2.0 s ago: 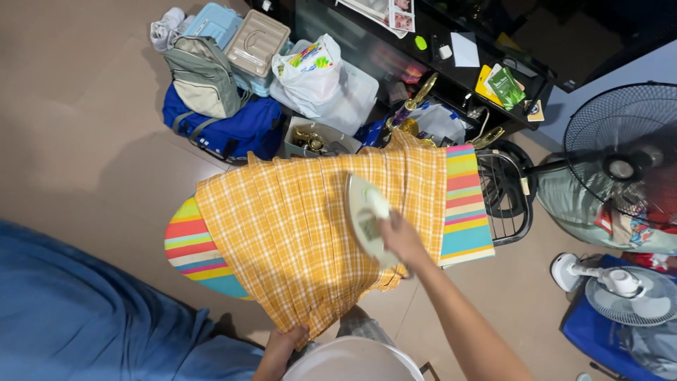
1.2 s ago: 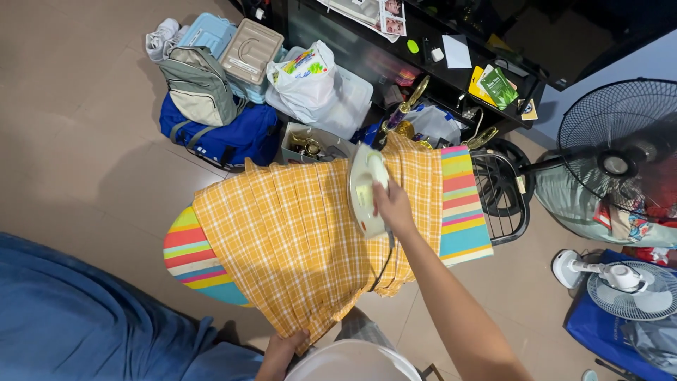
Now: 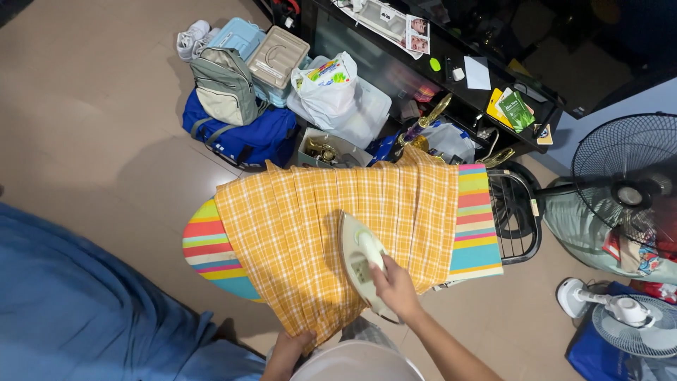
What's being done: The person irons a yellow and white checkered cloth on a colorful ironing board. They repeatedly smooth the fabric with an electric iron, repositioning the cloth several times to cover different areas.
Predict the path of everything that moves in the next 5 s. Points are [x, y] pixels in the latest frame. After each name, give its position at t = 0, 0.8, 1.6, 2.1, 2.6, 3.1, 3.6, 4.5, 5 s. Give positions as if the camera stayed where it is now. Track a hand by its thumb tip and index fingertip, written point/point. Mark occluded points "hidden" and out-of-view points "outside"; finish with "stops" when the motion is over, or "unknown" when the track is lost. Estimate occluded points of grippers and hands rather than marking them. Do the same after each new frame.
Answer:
cream electric iron: [364, 261] [347, 274] [339, 252] [384, 275] [393, 181] [385, 270] [391, 197] [455, 215] [523, 235]
left hand: [312, 333]/[311, 322] [316, 336]/[316, 324] [314, 333]/[315, 322] [308, 340]/[308, 332] [302, 335]/[302, 328] [301, 335]/[296, 323] [299, 334]/[297, 319] [289, 323]/[285, 319] [291, 329]/[283, 317]
right hand: [372, 265]/[371, 264] [350, 280]/[353, 273] [344, 258]/[349, 256] [398, 284]/[389, 285] [404, 172]/[396, 179] [395, 279]/[388, 278] [410, 194]/[404, 204] [480, 214]/[472, 222] [544, 221]/[535, 236]

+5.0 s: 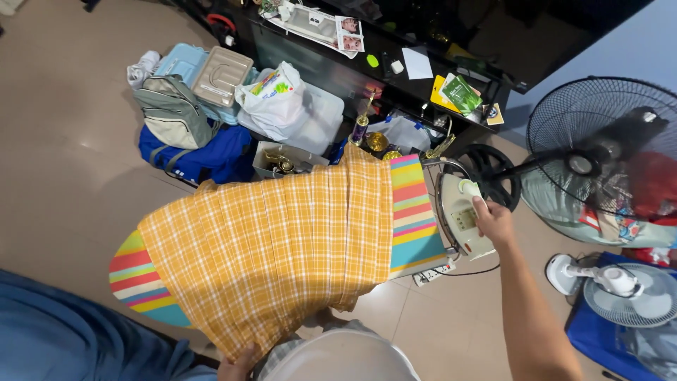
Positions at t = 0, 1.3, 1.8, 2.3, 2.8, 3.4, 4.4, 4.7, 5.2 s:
yellow and white checkered pleated skirt: [271, 246] [286, 282] [284, 300] [291, 307] [294, 307] [293, 306] [269, 298] [280, 304] [297, 317]
left hand: [250, 343]/[245, 332] outside outside outside outside outside outside outside outside
right hand: [477, 198]/[474, 214] [374, 377]/[371, 372] outside outside outside outside outside outside outside

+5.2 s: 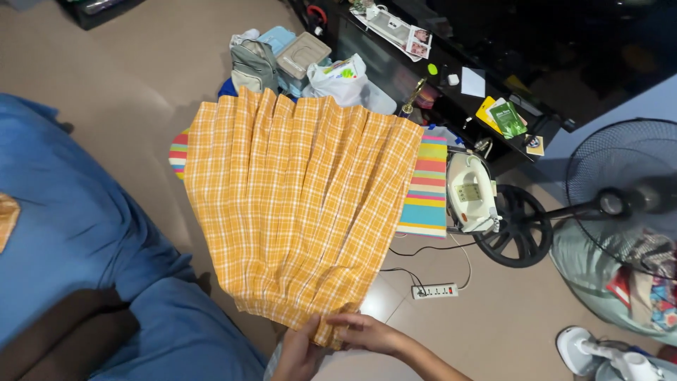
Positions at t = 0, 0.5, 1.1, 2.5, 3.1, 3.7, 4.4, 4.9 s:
yellow and white checkered pleated skirt: [296, 210] [301, 203] [284, 137] [306, 88] [304, 170] [299, 198] [294, 212] [284, 169]
left hand: [314, 316]/[315, 304] [236, 290]/[250, 280] [232, 127]/[226, 118] [244, 66]/[233, 57] [256, 211]/[256, 212] [243, 263]/[243, 261] [232, 295]/[231, 292] [336, 256]/[342, 243]
right hand: [339, 334]/[327, 322] [340, 309]/[333, 301] [383, 165]/[385, 159] [392, 72]/[392, 68] [356, 222]/[357, 220] [348, 279]/[348, 278] [336, 316]/[336, 314] [366, 246]/[362, 233]

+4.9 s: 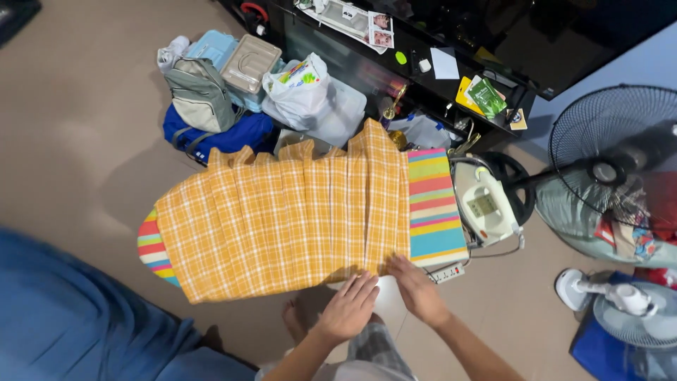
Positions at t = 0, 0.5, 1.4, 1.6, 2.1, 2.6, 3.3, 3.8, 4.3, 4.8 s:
cream electric iron: [486, 204] [486, 204] [450, 226] [393, 244] [391, 181] [398, 206] [413, 263] [418, 228] [389, 242] [383, 215]
left hand: [373, 304]/[375, 287] [386, 260]/[376, 232] [378, 295]/[379, 272] [367, 300]/[372, 275] [367, 296]/[376, 269] [373, 295]/[376, 267] [374, 292]/[381, 267] [375, 288]/[383, 264] [351, 300]/[354, 275] [344, 303]/[347, 276]
right hand: [399, 280]/[391, 267] [385, 176]/[371, 157] [468, 233]/[479, 229] [407, 244]/[417, 228] [396, 164]/[409, 170] [409, 197]/[419, 187] [430, 256]/[440, 265] [431, 213]/[441, 226] [398, 237]/[412, 234] [388, 207]/[393, 211]

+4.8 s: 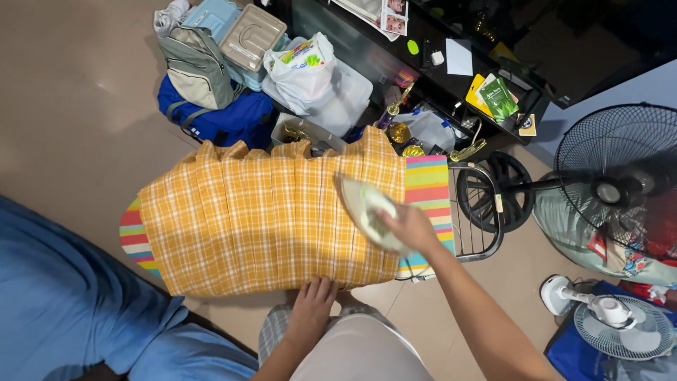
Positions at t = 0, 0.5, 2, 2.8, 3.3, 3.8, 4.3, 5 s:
cream electric iron: [372, 213] [367, 202] [325, 210] [304, 190] [289, 191] [276, 202] [253, 200] [247, 233]
left hand: [327, 306]/[332, 278] [332, 305]/[336, 283] [321, 287]/[314, 257] [187, 255]/[157, 249] [199, 235]/[158, 226] [208, 237]/[164, 226] [200, 233]/[162, 224] [185, 228]/[156, 217]
right hand: [379, 213]/[383, 214] [372, 201]/[385, 197] [331, 211]/[342, 204] [304, 183]/[318, 181] [288, 188]/[305, 186] [271, 193]/[289, 187] [249, 199]/[267, 193] [247, 235]/[264, 225]

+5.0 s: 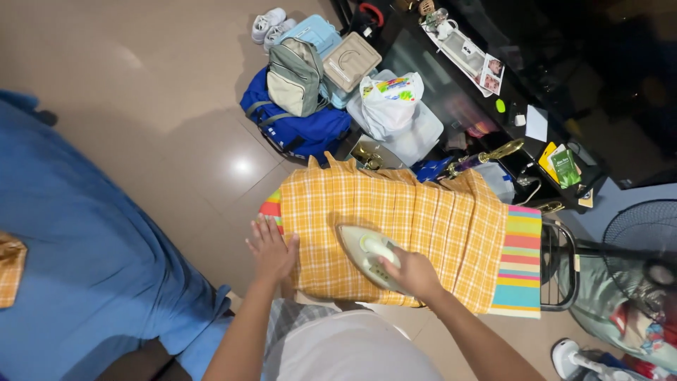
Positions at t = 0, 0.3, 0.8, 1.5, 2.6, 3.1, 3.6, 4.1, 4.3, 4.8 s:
cream electric iron: [373, 256] [360, 208] [353, 243] [339, 242] [317, 199] [323, 235] [390, 203] [380, 233] [381, 200] [367, 222]
left hand: [295, 235]/[268, 218] [298, 236]/[269, 218] [299, 236]/[272, 219] [327, 296]/[310, 280] [324, 296]/[325, 295] [321, 294]/[324, 294] [279, 249]/[274, 244] [277, 239]/[276, 237] stops
right hand: [380, 258]/[385, 252] [363, 202]/[375, 206] [359, 248]/[367, 234] [346, 245]/[353, 230] [317, 196]/[326, 195] [327, 239]/[340, 223] [394, 192]/[396, 200] [387, 237]/[400, 239] [390, 194]/[390, 210] [374, 217]/[371, 231]

